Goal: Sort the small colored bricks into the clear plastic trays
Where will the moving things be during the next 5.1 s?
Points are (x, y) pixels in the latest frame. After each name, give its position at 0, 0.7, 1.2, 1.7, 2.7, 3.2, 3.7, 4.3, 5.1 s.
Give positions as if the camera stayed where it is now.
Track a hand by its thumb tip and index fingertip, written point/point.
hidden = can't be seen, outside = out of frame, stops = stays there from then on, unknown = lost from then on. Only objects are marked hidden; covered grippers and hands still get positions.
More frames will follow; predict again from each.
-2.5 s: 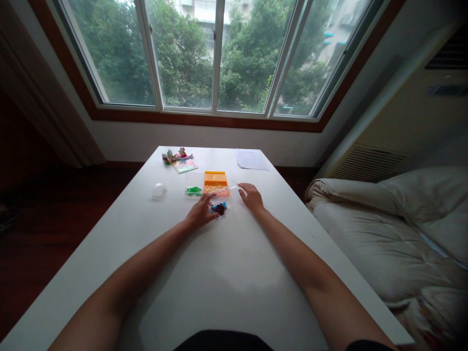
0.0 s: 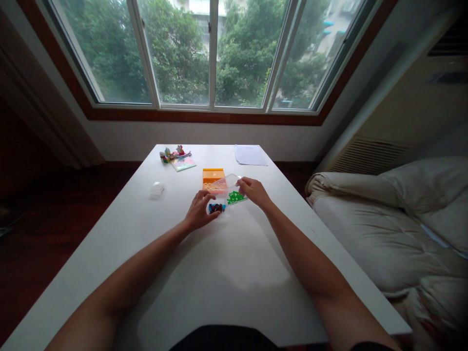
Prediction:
clear hinged box of mixed bricks: (217, 208) (218, 207) (218, 207) (218, 207) (222, 215) (222, 215) (222, 215) (222, 215) (207, 209)
clear rectangular plastic tray: (235, 190) (220, 200) (218, 201) (252, 183) (241, 181) (208, 185) (192, 187) (178, 189) (178, 189)
right hand: (239, 181)/(237, 188) (227, 197)/(226, 195) (228, 198)/(226, 194) (261, 179)/(258, 178) (246, 181)/(249, 180) (217, 187)/(217, 180) (239, 184)/(244, 180) (232, 186)/(230, 185) (224, 180)/(225, 180)

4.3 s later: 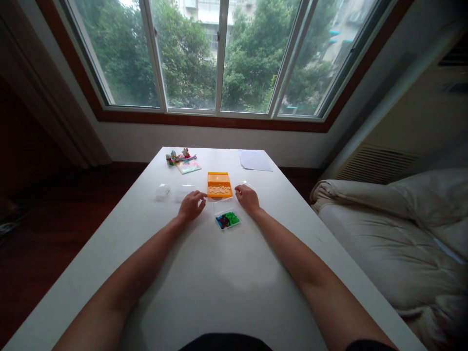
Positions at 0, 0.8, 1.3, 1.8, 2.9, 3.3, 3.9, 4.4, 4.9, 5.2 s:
clear hinged box of mixed bricks: (227, 219) (213, 214) (210, 215) (210, 215) (211, 213) (211, 212) (210, 222) (213, 230) stops
orange hinged plastic case: (219, 185) (217, 185) (216, 187) (223, 179) (174, 200) (171, 203) (209, 193) (221, 190) (202, 193) (206, 200)
left hand: (204, 201)/(207, 198) (207, 200)/(209, 204) (206, 200)/(207, 205) (205, 201)/(207, 204) (203, 200)/(206, 205) (202, 201)/(205, 204) (206, 207)/(210, 211) (198, 192)/(205, 193) (195, 192)/(194, 188) (194, 198)/(193, 195)
right hand: (238, 191)/(236, 190) (229, 184)/(231, 184) (226, 185)/(226, 184) (239, 172)/(240, 178) (207, 195)/(205, 194) (207, 199)/(204, 198) unknown

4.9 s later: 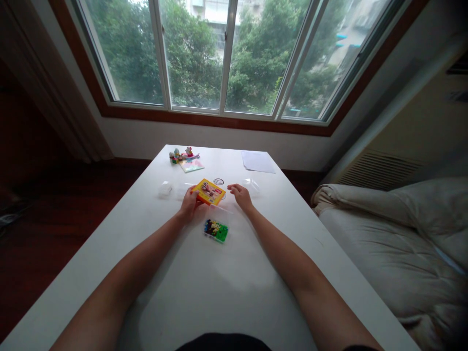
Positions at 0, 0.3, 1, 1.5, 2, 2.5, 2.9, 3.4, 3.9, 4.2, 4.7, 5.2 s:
clear rectangular plastic tray: (187, 189) (187, 189) (188, 187) (211, 195) (217, 198) (202, 193) (195, 191) stops
orange hinged plastic case: (209, 192) (212, 199) (211, 202) (211, 202) (214, 203) (201, 199) (194, 196) (190, 196) stops
small translucent plastic tub: (165, 189) (165, 189) (165, 189) (165, 189) (165, 189) (165, 189) (165, 189) (167, 188) (159, 185) (179, 181) stops
small clear plastic tray: (252, 186) (249, 186) (221, 202) (217, 203) hidden hidden hidden hidden hidden hidden hidden hidden
left hand: (200, 191)/(200, 187) (198, 196)/(198, 193) (189, 193)/(189, 181) (207, 194)/(198, 184) (210, 200)/(206, 189) (198, 200)/(192, 189) (188, 197)/(185, 187) (166, 192)/(167, 184) (162, 187)/(158, 184) (176, 186)/(175, 179) (181, 194)/(172, 179) (174, 195)/(169, 186)
right hand: (234, 188)/(229, 189) (247, 189)/(249, 185) (225, 197)/(229, 191) (222, 201)/(221, 201) (227, 199)/(229, 202) (215, 195)/(216, 197) (209, 193)/(208, 194) (208, 192)/(208, 193) (207, 194)/(207, 193) (205, 193)/(205, 193) (204, 191)/(202, 192) (226, 206)/(222, 205)

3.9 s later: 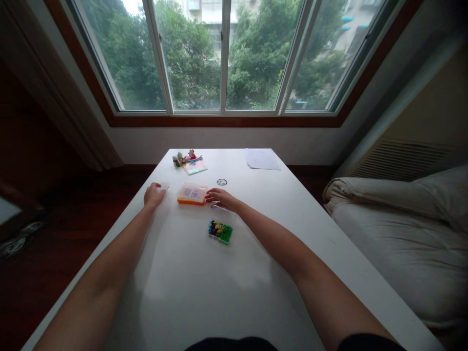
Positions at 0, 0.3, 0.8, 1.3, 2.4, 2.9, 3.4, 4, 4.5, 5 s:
clear hinged box of mixed bricks: (220, 230) (220, 230) (220, 230) (220, 229) (227, 216) (225, 208) (216, 202) (206, 198) (193, 197) (181, 194)
clear rectangular plastic tray: (193, 192) (193, 192) (193, 192) (193, 192) (191, 191) (190, 191) (189, 191) (188, 192) (176, 191) (165, 189)
orange hinged plastic case: (192, 198) (192, 198) (192, 198) (192, 198) (188, 198) (188, 198) (187, 196) (188, 197) (176, 196) (164, 195)
small translucent plastic tub: (162, 189) (181, 184) (180, 187) (180, 187) (180, 187) (180, 187) (180, 187) (179, 186) (169, 185) (157, 183)
left hand: (165, 191)/(161, 187) (178, 189)/(176, 183) (183, 197)/(174, 183) (175, 198)/(171, 189) (196, 210)/(203, 201) (196, 210)/(203, 197) (196, 210)/(203, 198) (175, 193)/(169, 185) (164, 190)/(162, 187) (152, 190)/(149, 185)
right hand: (208, 195)/(208, 194) (205, 195)/(206, 194) (205, 192)/(203, 194) (225, 206)/(221, 206) (234, 204)/(230, 204) (229, 214)/(223, 204) (217, 211)/(212, 202) (203, 203)/(205, 195) (194, 205)/(192, 194) (184, 206)/(182, 194)

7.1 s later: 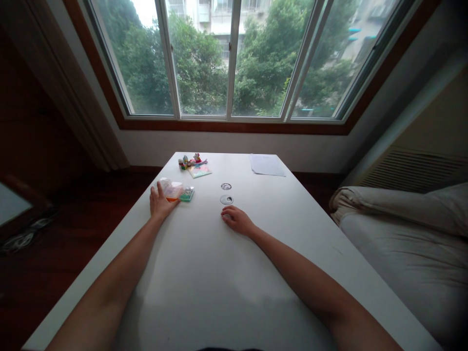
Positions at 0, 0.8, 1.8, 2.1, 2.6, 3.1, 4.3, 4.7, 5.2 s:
left hand: (180, 200)/(158, 184) (192, 200)/(184, 183) (223, 224)/(222, 206) stops
right hand: (225, 219)/(221, 216) (226, 218)/(224, 211) (229, 225)/(230, 208) unknown

